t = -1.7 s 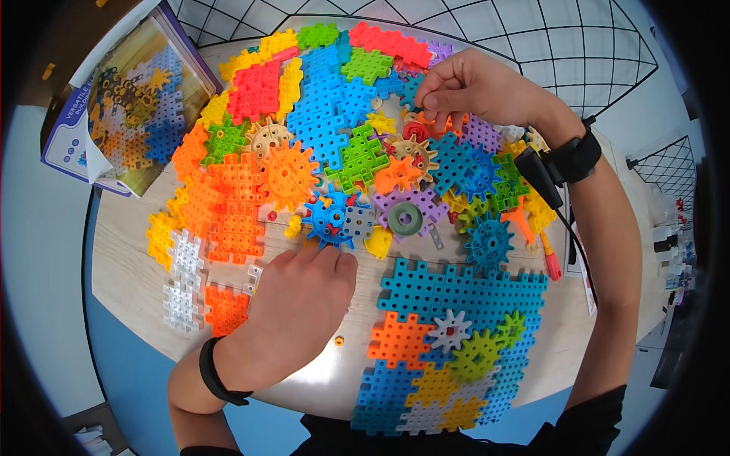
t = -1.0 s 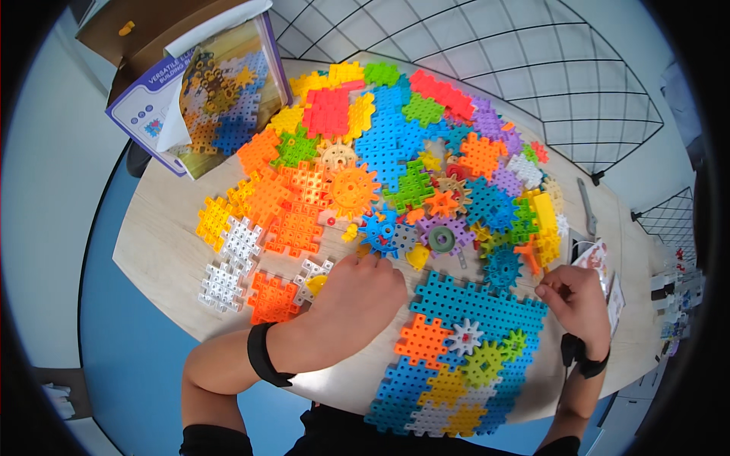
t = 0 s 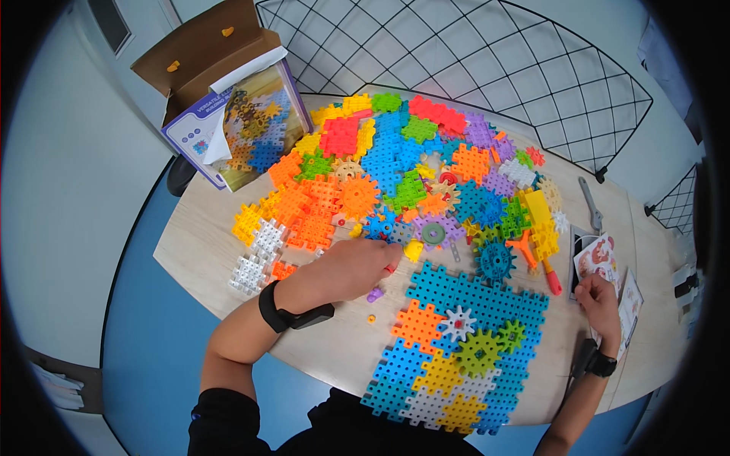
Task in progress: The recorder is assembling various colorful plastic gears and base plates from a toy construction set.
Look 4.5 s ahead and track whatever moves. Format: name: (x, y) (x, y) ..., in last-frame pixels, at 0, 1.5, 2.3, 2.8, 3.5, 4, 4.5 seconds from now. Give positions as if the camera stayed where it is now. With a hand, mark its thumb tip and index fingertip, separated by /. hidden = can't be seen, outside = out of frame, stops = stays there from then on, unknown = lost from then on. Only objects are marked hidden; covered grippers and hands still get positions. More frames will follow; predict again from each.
left hand: (388, 269)/(383, 266) (390, 270)/(387, 267) (391, 270)/(385, 267) (390, 270)/(384, 267) (392, 270)/(384, 267) (379, 283)/(385, 275) (379, 281)/(385, 275)

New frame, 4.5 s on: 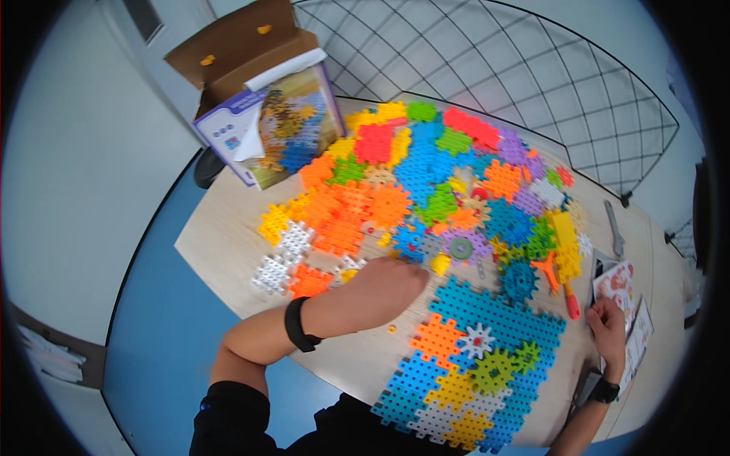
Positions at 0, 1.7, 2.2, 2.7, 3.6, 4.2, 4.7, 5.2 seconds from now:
purple cardboard toy box: (262, 100) (262, 100) (262, 100) (262, 100) (267, 117) (268, 134) (276, 146) (263, 137)
left hand: (403, 292)/(409, 286) (404, 290)/(408, 286) (404, 292)/(406, 288) (410, 304)/(409, 288) (227, 172)/(215, 166) (233, 213)/(232, 209) (238, 208)/(225, 179) (221, 201)/(222, 195)
right hand: (588, 313)/(592, 317) (589, 312)/(592, 315) (587, 313)/(590, 318) (582, 310)/(585, 312) (530, 232)/(541, 230) (308, 155)/(278, 109) (297, 183)/(275, 146) (272, 158)/(264, 138)

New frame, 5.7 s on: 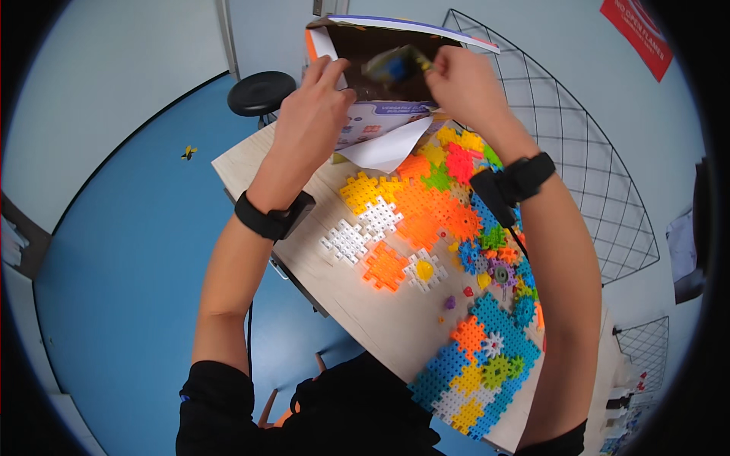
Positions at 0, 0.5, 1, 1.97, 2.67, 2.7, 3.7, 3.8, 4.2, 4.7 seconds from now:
purple cardboard toy box: (382, 97) (377, 84) (379, 87) (388, 68) stops
green instruction sheet with gear pictures: (396, 65) (468, 77) (497, 121) (501, 131) (493, 157) (493, 156) (454, 164) (451, 164) (440, 155) (394, 149)
left hand: (339, 118)/(343, 101) (329, 102)/(333, 83) (329, 106)/(334, 79) (392, 132)/(403, 110) (404, 168)/(402, 134) (404, 166)/(403, 130) (395, 107)/(420, 104) (394, 108)/(420, 103) (399, 108)/(412, 95) (394, 95)/(403, 78)
right hand: (434, 76)/(440, 74) (484, 70)/(489, 72) (502, 137)/(508, 122) (516, 150)/(513, 145) (528, 189)/(524, 184) (528, 189)/(524, 184) (468, 214)/(464, 225) (460, 218)/(455, 230) (438, 204)/(434, 213) (444, 192)/(440, 193)

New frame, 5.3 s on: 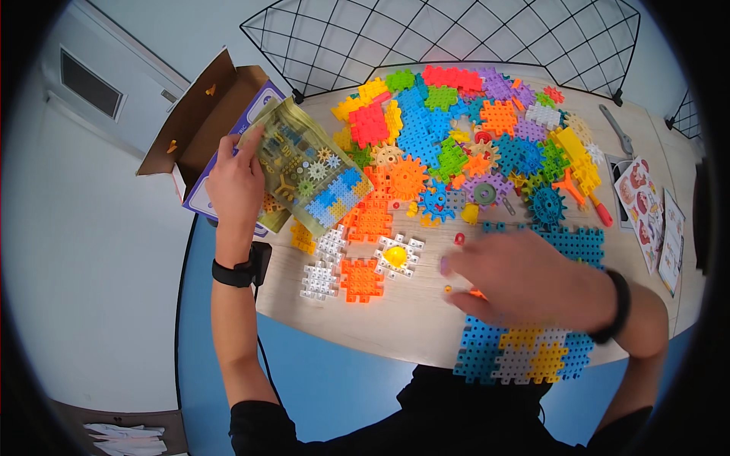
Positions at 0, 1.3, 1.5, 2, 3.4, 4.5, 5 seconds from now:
green instruction sheet with gear pictures: (306, 166) (292, 165) (295, 166) (296, 169) (315, 178) stops
left hand: (251, 153)/(257, 130) (244, 176)/(243, 152) (249, 182)/(246, 151) (256, 186)/(249, 152) (253, 207)/(253, 161) (559, 253)/(556, 254) (548, 249)/(544, 264)
right hand: (461, 304)/(459, 274) (582, 310)/(582, 256) (587, 310)/(582, 259) (586, 309)/(580, 256) (583, 308)/(577, 262) (630, 215)/(626, 207) (612, 240)/(607, 204)

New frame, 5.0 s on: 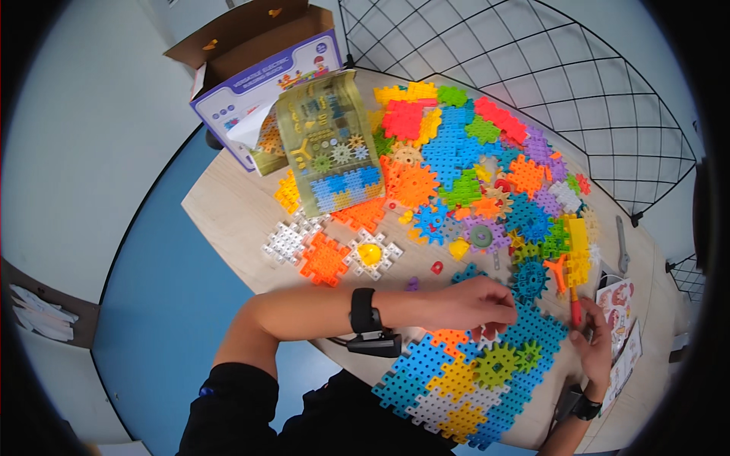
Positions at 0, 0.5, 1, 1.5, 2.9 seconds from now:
left hand: (515, 317)/(504, 329) (504, 325)/(496, 333) (495, 326)/(488, 335) stops
right hand: (571, 338)/(582, 304) (562, 348)/(572, 312) stops

